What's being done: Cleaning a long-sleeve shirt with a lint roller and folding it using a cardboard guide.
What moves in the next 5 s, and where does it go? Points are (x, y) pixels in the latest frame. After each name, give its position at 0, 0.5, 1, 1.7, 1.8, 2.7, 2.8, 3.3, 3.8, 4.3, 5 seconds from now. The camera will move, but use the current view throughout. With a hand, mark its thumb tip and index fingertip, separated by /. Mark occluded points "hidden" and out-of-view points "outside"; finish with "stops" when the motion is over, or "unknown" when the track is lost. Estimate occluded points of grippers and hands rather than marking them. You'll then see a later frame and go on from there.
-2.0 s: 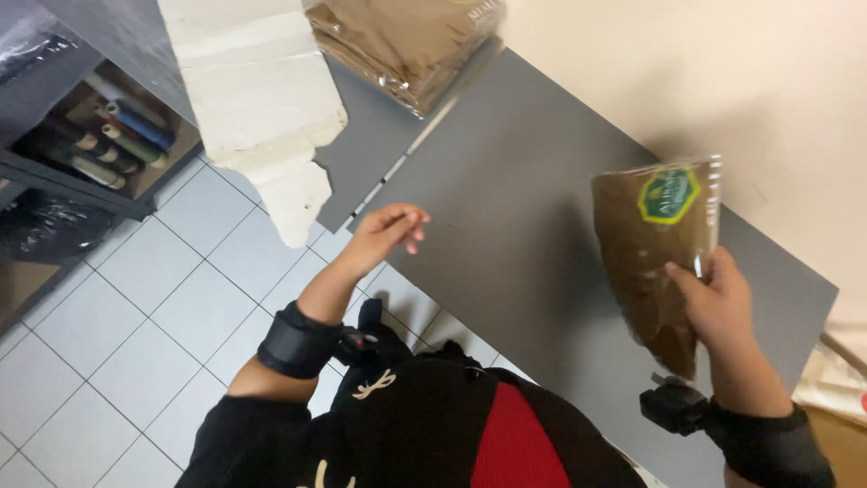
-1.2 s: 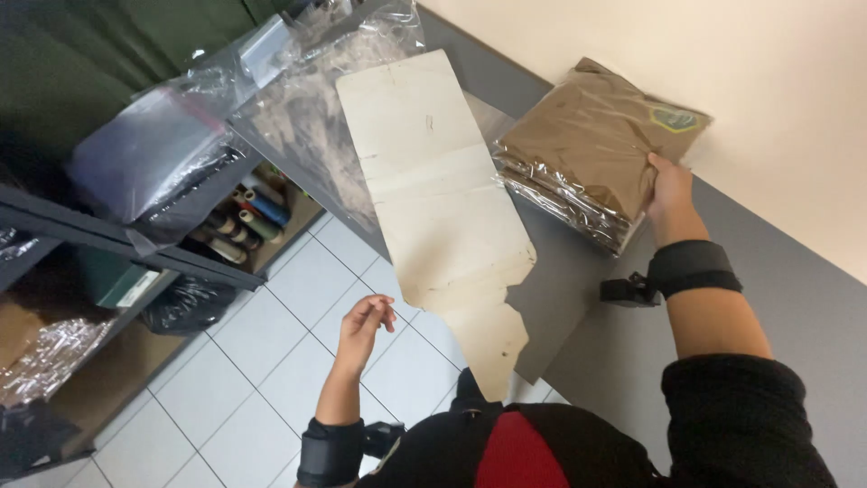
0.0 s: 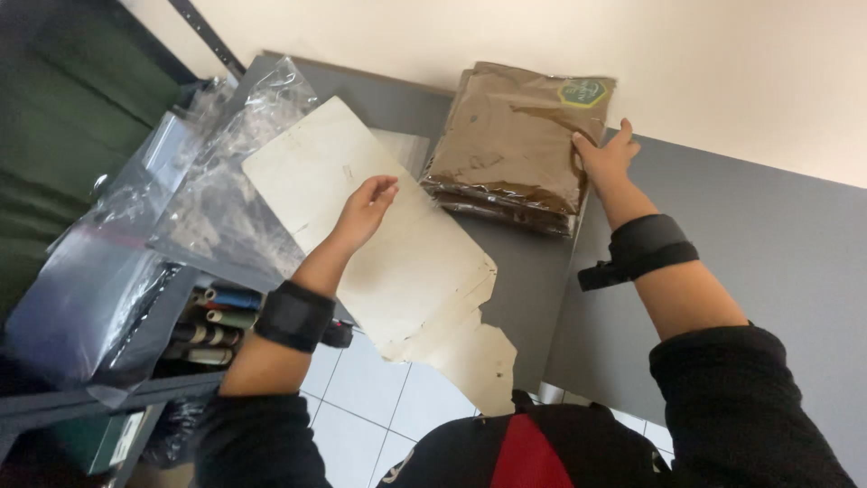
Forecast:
brown shirt packed in clear plastic: (522, 136) (506, 127) (497, 123) (522, 117) (529, 125) (528, 147) (529, 146) (526, 144) (502, 160) stops
left hand: (392, 190)/(395, 181) (440, 122)/(438, 123) (424, 132)/(409, 119) (493, 146)/(462, 124) (483, 137)/(445, 122) (492, 131)/(458, 133) (492, 130)/(457, 132) (488, 124)/(450, 132) (487, 113)/(459, 95) (574, 349)/(591, 320) (676, 468)/(705, 438)
right hand: (573, 139)/(620, 122) (568, 130)/(591, 112) (606, 144)/(611, 138) (601, 124)/(591, 122) (598, 117)/(589, 116) (640, 89)/(599, 98) (638, 90)/(599, 96) (611, 94)/(613, 97) (626, 121)/(634, 94) (765, 392)/(769, 360) outside

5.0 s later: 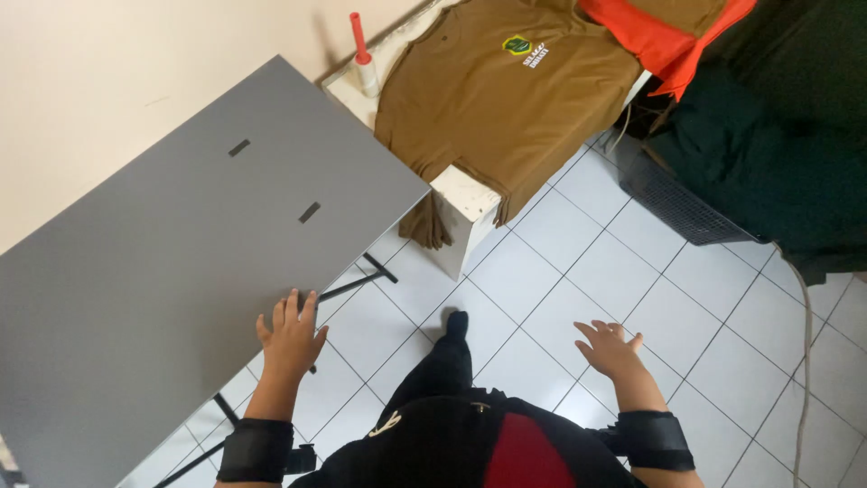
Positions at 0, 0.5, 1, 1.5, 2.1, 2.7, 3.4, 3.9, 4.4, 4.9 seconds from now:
brown long-sleeve shirt: (501, 102) (501, 102) (501, 102) (501, 102) (549, 129) (607, 118) (644, 136) (547, 243) (475, 428) (394, 473)
left hand: (325, 331)/(312, 295) (372, 314)/(351, 302) (379, 283)/(364, 275) (487, 277)/(465, 261) (516, 264)/(502, 252) (542, 189)/(520, 150) (538, 229)/(526, 217) (476, 358)/(471, 354) outside outside
right hand: (581, 341)/(580, 324) (571, 258)/(563, 242) (548, 128)/(540, 110) (540, 55)/(532, 32) (543, 60)/(538, 53) (661, 77)/(670, 71) (716, 53)/(718, 46) (583, 146)/(565, 137) (449, 279)/(445, 287) (367, 307)/(343, 342)

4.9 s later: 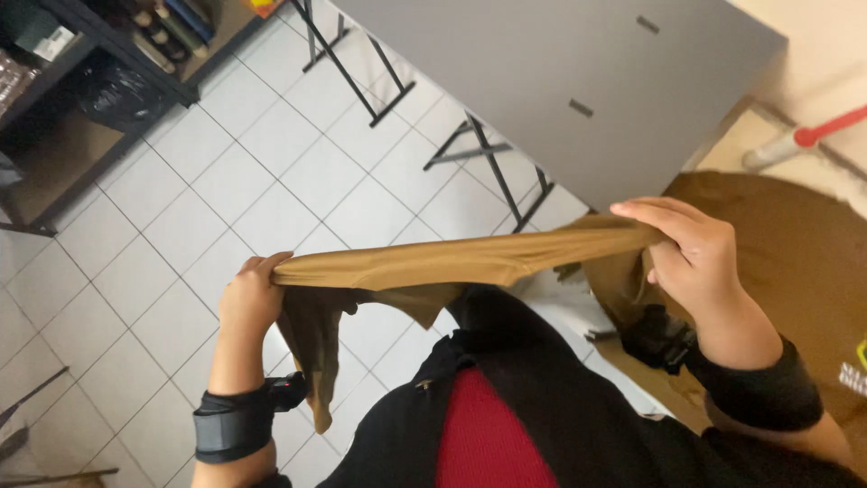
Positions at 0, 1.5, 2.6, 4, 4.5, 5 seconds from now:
brown long-sleeve shirt: (454, 264) outside (536, 49) (545, 63) (548, 68) (571, 87)
left hand: (272, 272)/(281, 258) outside (397, 80)/(405, 82) (410, 88)/(428, 74) (418, 80)/(435, 60) (427, 91)/(440, 61)
right hand: (658, 232)/(624, 209) outside (557, 238)/(587, 203) (586, 208)/(631, 199) (602, 189)/(646, 181) (611, 212)/(660, 201)

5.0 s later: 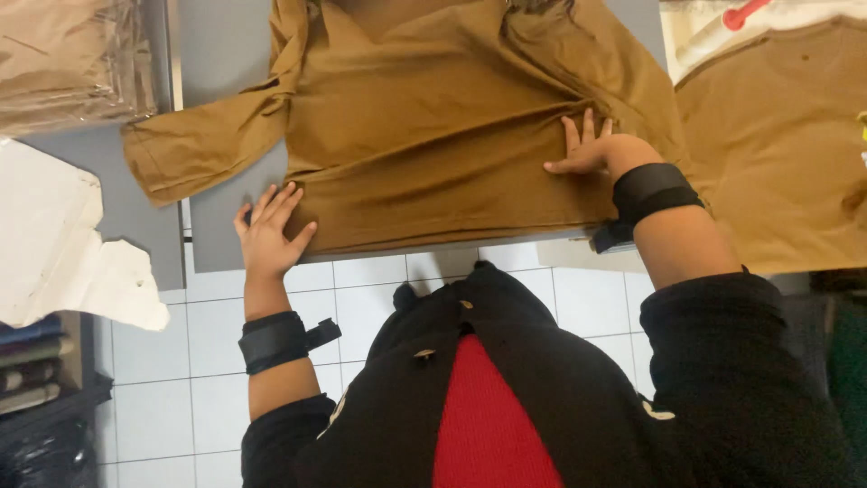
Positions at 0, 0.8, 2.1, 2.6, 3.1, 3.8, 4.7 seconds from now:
brown long-sleeve shirt: (440, 122) (457, 111) stops
lint roller with red handle: (729, 22) (768, 68) (552, 163) (388, 239) (429, 213) (600, 155) (590, 195)
left hand: (315, 224)/(299, 190) (313, 242)/(293, 206) (343, 237)/(332, 187) stops
right hand: (544, 168)/(567, 121) (748, 89)/(764, 77) (570, 189)/(584, 178) (414, 260)/(436, 252) (444, 235)/(462, 231) (587, 182)/(605, 192) (585, 223)/(603, 227)

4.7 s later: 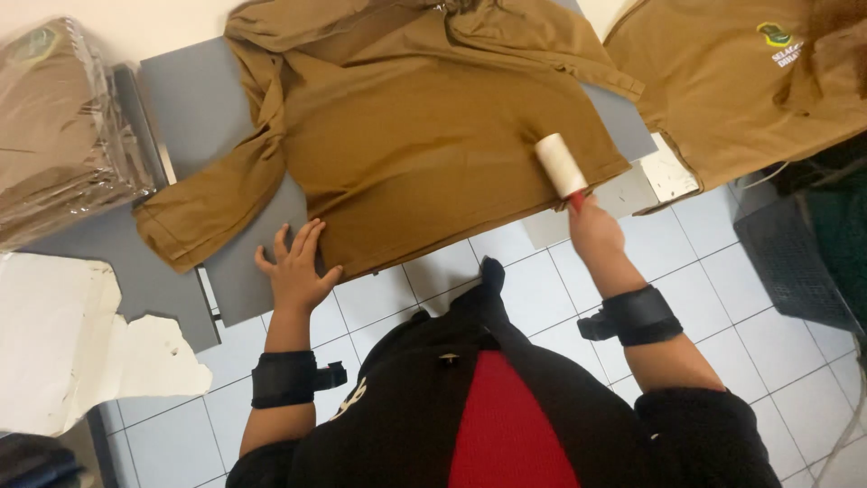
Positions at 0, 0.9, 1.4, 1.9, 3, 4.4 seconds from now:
lint roller with red handle: (568, 180) (381, 241) (523, 150) (503, 195) (437, 217) (448, 190)
left hand: (341, 272)/(321, 227) (346, 264)/(309, 214) (355, 272)/(311, 220) (344, 260)/(322, 238) (353, 260)/(316, 213) (361, 260)/(315, 212)
right hand: (572, 208)/(590, 208) (401, 259)/(419, 247) (524, 176)/(545, 179) (515, 220)/(536, 217) (453, 237)/(473, 230) (463, 213)/(480, 208)

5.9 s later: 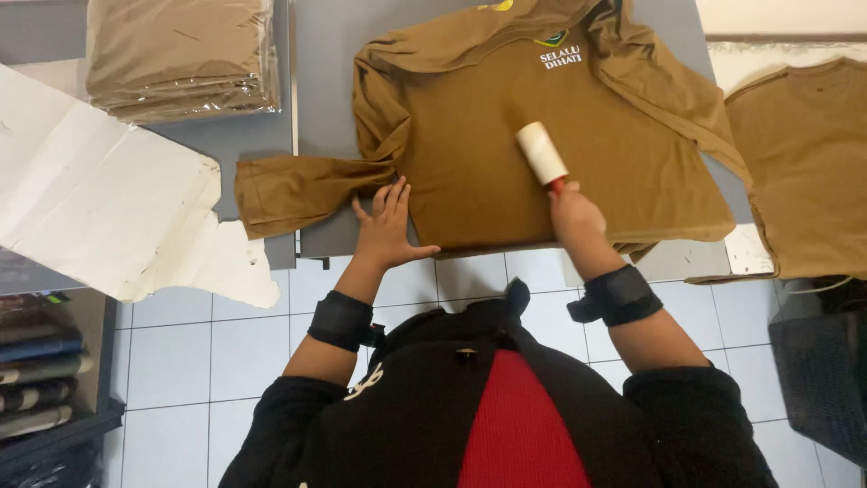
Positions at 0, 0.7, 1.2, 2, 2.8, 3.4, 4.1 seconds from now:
lint roller with red handle: (549, 167) (667, 153) (482, 205) (545, 175) (682, 146) (475, 231) (748, 185)
left hand: (438, 254)/(403, 186) (435, 251)/(412, 199) (427, 232)/(413, 200) (436, 247)/(399, 186) stops
right hand: (551, 193)/(570, 197) (654, 177)/(675, 187) (494, 229)/(513, 226) (551, 203)/(572, 206) (666, 166)/(684, 176) (490, 254)/(508, 248) (726, 204)/(747, 217)

